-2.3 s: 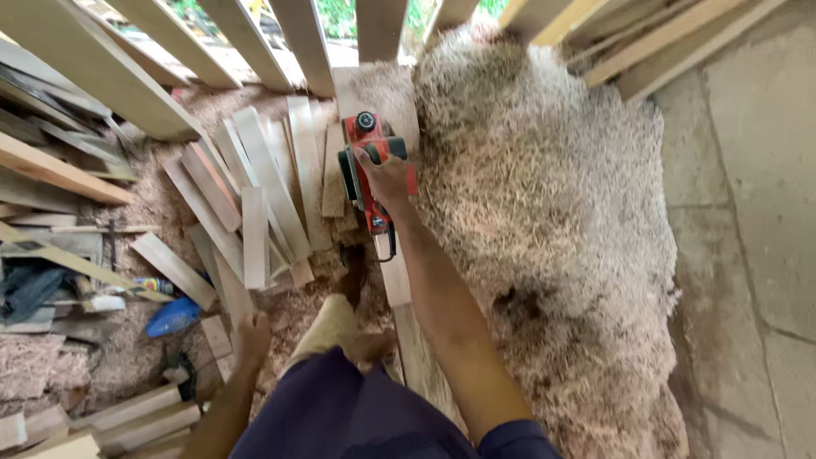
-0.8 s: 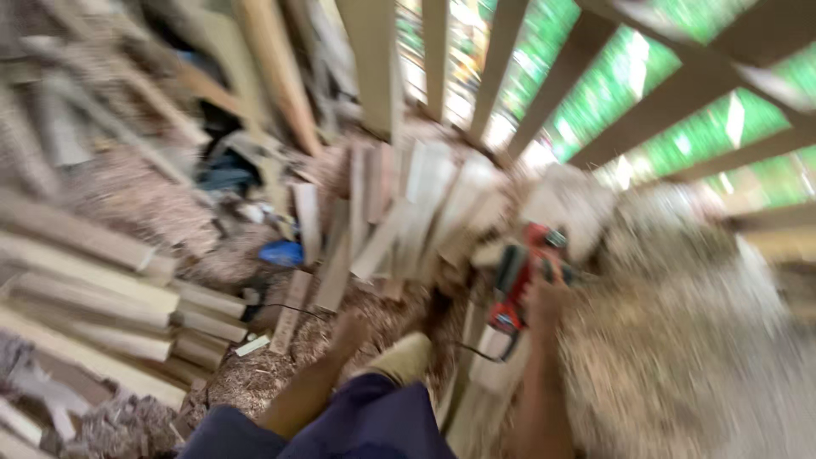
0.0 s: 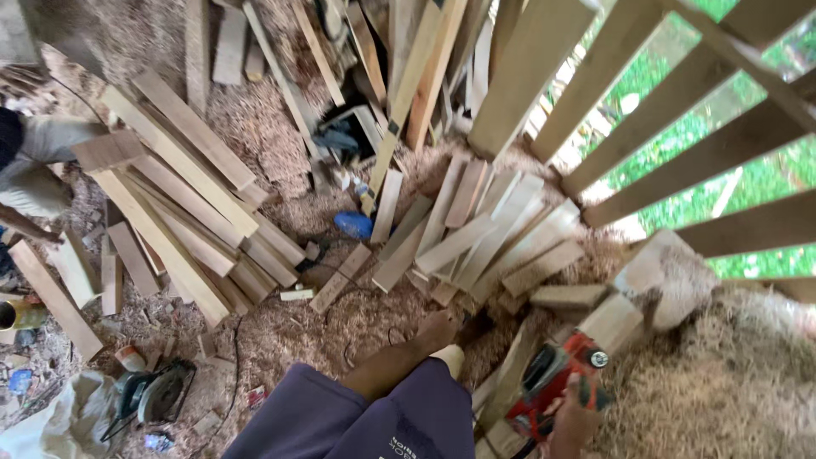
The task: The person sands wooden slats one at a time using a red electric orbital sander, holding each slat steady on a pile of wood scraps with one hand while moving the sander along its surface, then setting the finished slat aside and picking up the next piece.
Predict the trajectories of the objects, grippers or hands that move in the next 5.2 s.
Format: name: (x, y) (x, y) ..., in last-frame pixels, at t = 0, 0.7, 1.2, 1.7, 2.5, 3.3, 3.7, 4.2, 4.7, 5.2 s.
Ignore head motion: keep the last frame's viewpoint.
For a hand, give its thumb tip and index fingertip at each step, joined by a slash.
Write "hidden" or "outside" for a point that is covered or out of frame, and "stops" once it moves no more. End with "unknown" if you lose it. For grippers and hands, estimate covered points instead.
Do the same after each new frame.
red electric planer: (557, 386) outside outside outside (539, 416) (520, 454) (529, 414) (620, 329) (526, 434) (549, 396)
pale wooden slat: (602, 334) (581, 372) (595, 386) (597, 382) (646, 374) stops
left hand: (459, 320)/(451, 325) (554, 401)/(538, 375) (543, 424)/(533, 385) (532, 399)/(516, 396) (445, 329)/(436, 334) (540, 439)/(535, 422) (549, 409)/(547, 397) (539, 308)/(529, 304) (418, 331)/(412, 328) (440, 322)/(434, 323)
right hand: (574, 376)/(562, 394) outside outside outside (531, 415)/(532, 417) (499, 438)/(519, 433) (519, 416)/(516, 423) (618, 318)/(618, 319) (512, 436)/(526, 434) (541, 394)/(537, 399)

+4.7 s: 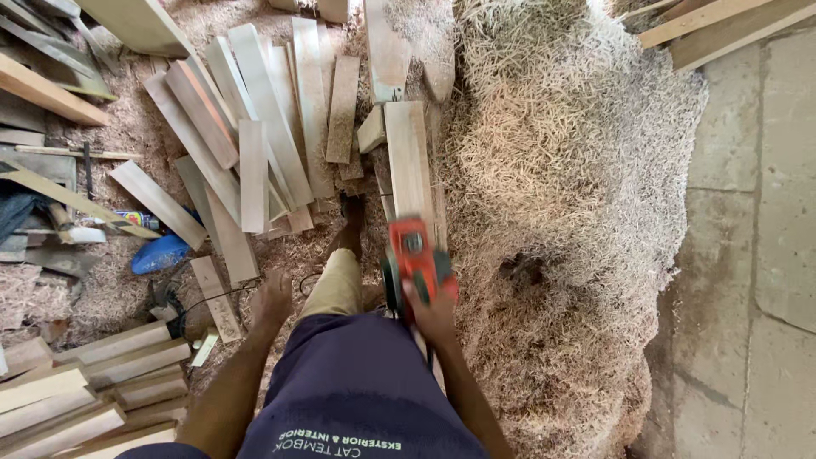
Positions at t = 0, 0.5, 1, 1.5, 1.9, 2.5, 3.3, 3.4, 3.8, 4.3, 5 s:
red electric planer: (416, 269) (410, 218) (404, 149) (411, 161) (429, 306) (438, 339) (439, 338) (440, 337) (422, 287) (410, 148) (463, 314)
pale wooden slat: (409, 182) (409, 182) (409, 182) (409, 182) (409, 182) (449, 219) (428, 212) (426, 205) (417, 199) (417, 199) (441, 185)
left hand: (286, 274)/(283, 275) (292, 249)/(291, 253) (283, 258)/(281, 260) (318, 217)/(320, 225) (391, 200)/(381, 202) (428, 230)/(401, 207) (411, 209)/(402, 214) (410, 203)/(404, 210) (379, 200)/(378, 209) (305, 221)/(307, 227) (418, 219)/(395, 206)
right hand: (407, 285)/(417, 267) (403, 223)/(406, 228) (396, 145)/(400, 161) (395, 158)/(400, 164) (423, 318)/(429, 300) (436, 348)/(439, 352) (438, 349)/(441, 352) (435, 351)/(442, 347) (416, 301)/(423, 295) (404, 149)/(406, 158) (456, 320)/(456, 330)

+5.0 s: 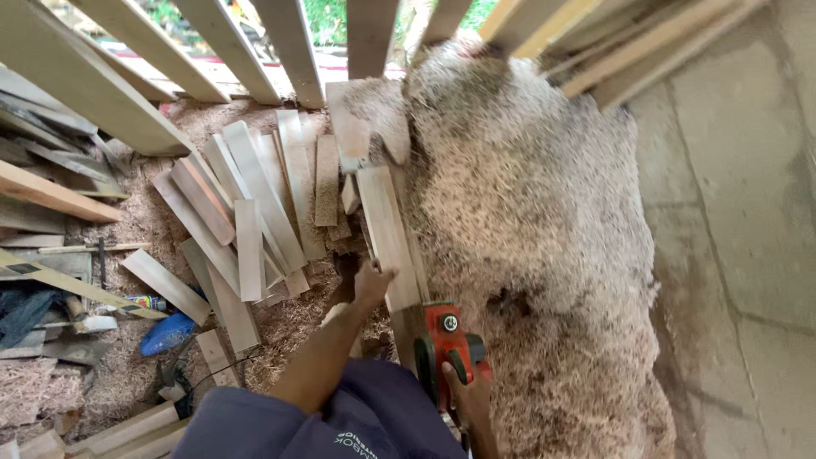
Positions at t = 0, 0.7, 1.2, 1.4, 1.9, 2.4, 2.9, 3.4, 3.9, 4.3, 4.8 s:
red electric planer: (450, 354) (433, 383) (436, 383) (438, 388) (449, 414) (422, 394) (414, 350) (394, 272) (398, 271) (418, 370) (389, 255)
pale wooden slat: (388, 236) (423, 309) (416, 321) (405, 315) (401, 308) (395, 306) (372, 276) (343, 290) (343, 285) (355, 253) (339, 276)
left hand: (398, 268)/(377, 259) (415, 296)/(391, 283) (409, 294)/(397, 301) (395, 291)/(390, 304) (399, 306)/(392, 316) (366, 244)/(367, 223) (373, 229)/(378, 222) (377, 230)/(379, 225) (368, 229)/(372, 224) (377, 232)/(381, 228) (381, 228)/(382, 227)
right hand: (443, 361)/(447, 372) (431, 391)/(433, 397) (435, 394)/(437, 397) (435, 394)/(440, 407) (446, 433)/(454, 427) (421, 417)/(424, 419) (413, 371)/(417, 382) (393, 285)/(400, 291) (399, 282)/(413, 274) (417, 397)/(420, 407) (390, 265)/(398, 266)

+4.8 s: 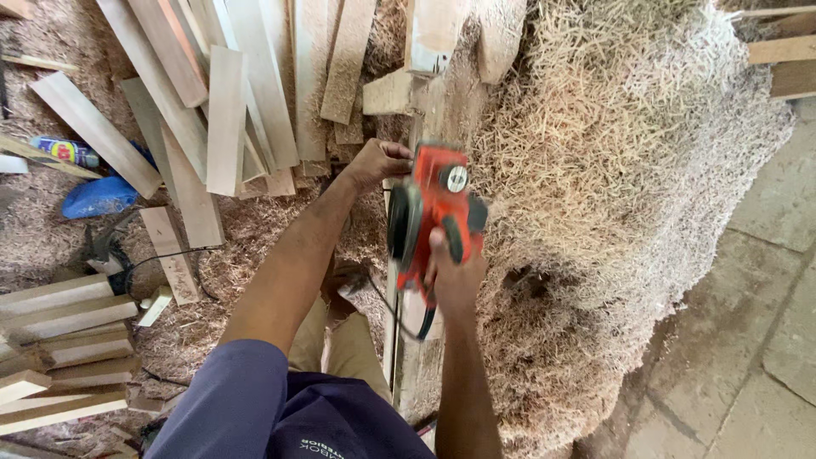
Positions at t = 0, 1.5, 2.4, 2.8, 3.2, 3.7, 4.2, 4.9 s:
red electric planer: (436, 217) (435, 240) (421, 341) (428, 282) (436, 240) (448, 153) (478, 350) (458, 424)
pale wooden slat: (427, 312) (416, 323) (433, 242) (438, 200) (443, 165) (426, 273) (430, 260) (420, 247)
left hand: (420, 161)/(421, 159) (419, 153)/(423, 150) (413, 158)/(417, 149) (413, 157)/(418, 151) (416, 156)/(418, 151) (414, 158)/(418, 151) (422, 231)/(386, 194) (405, 259)/(449, 261)
right hand: (436, 232)/(443, 232) (428, 255)/(433, 262) (414, 375)/(418, 378) (419, 310)/(419, 321) (427, 262)/(428, 269) (445, 165)/(449, 167) (484, 361)/(484, 362) (454, 436)/(445, 448)

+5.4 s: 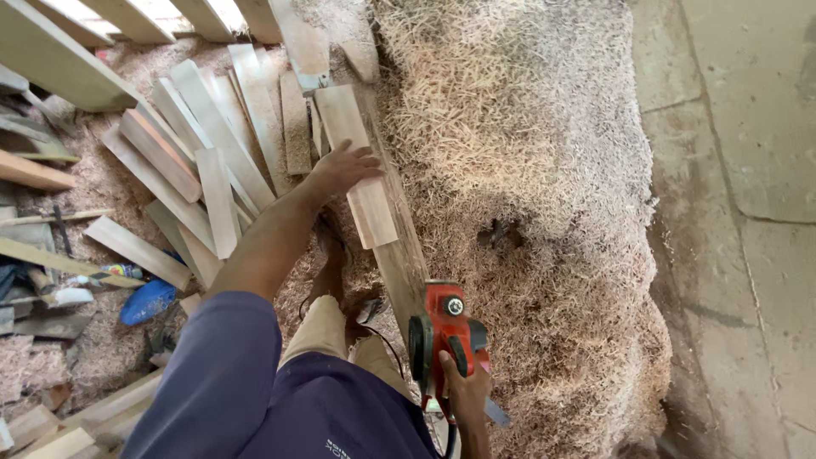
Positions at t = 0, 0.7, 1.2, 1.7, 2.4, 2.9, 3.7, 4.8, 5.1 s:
red electric planer: (447, 340) (376, 249) (355, 172) (399, 299) (372, 226) (358, 196) (347, 168) (388, 259) (379, 234)
pale wooden slat: (356, 166) (356, 164) (356, 164) (366, 168) (352, 154) (341, 120) (335, 91) (336, 127) (325, 105)
left hand: (344, 193)/(385, 175) (285, 205)/(277, 188) (281, 200)/(282, 197) (382, 150)/(320, 130) (344, 103)/(313, 97) (339, 93)/(318, 105) (344, 95)/(315, 103) (344, 100)/(319, 112) (344, 96)/(322, 111)
right hand: (444, 356)/(448, 360) (369, 266)/(379, 265) (344, 176)/(355, 176) (392, 321)/(402, 309) (364, 248)/(374, 233) (347, 217)/(356, 208) (334, 185)/(346, 175) (381, 283)/(390, 265) (373, 257)/(376, 254)

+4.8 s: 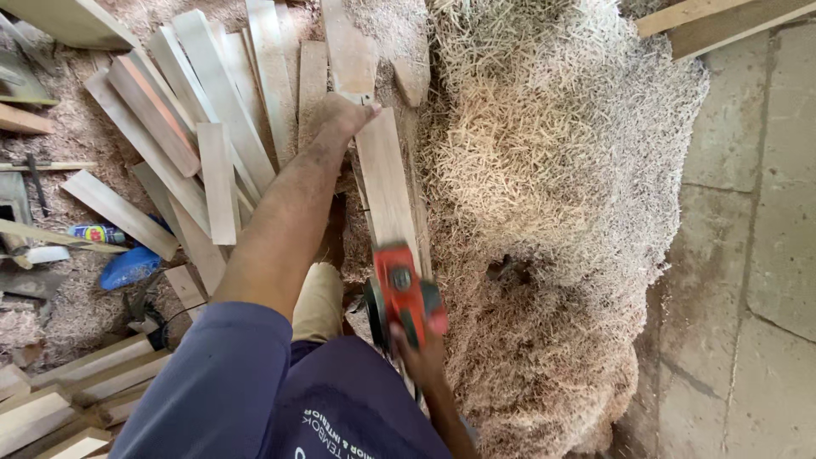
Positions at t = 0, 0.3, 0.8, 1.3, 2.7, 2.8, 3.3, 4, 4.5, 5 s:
red electric planer: (403, 300) (396, 270) (373, 135) (402, 296) (422, 346) (420, 356) (411, 339) (402, 257) (399, 192) (412, 323)
pale wooden slat: (385, 191) (383, 180) (404, 248) (404, 248) (434, 286) (448, 312) (439, 302) (385, 191) (378, 285) (379, 243)
left hand: (379, 111)/(349, 116) (382, 110)/(353, 119) (290, 78)/(290, 103) (301, 234)/(299, 237) (415, 172)/(354, 144) (417, 199)/(357, 166) (371, 163)/(374, 166) (377, 182)/(380, 173) stops
right hand: (393, 327)/(404, 305) (388, 297)/(390, 289) (363, 143)/(372, 147) (394, 320)/(404, 302) (416, 375)/(421, 376) (415, 388)/(420, 380) (406, 369)/(412, 355) (396, 278)/(398, 290) (400, 217)/(413, 209) (412, 351)/(416, 364)

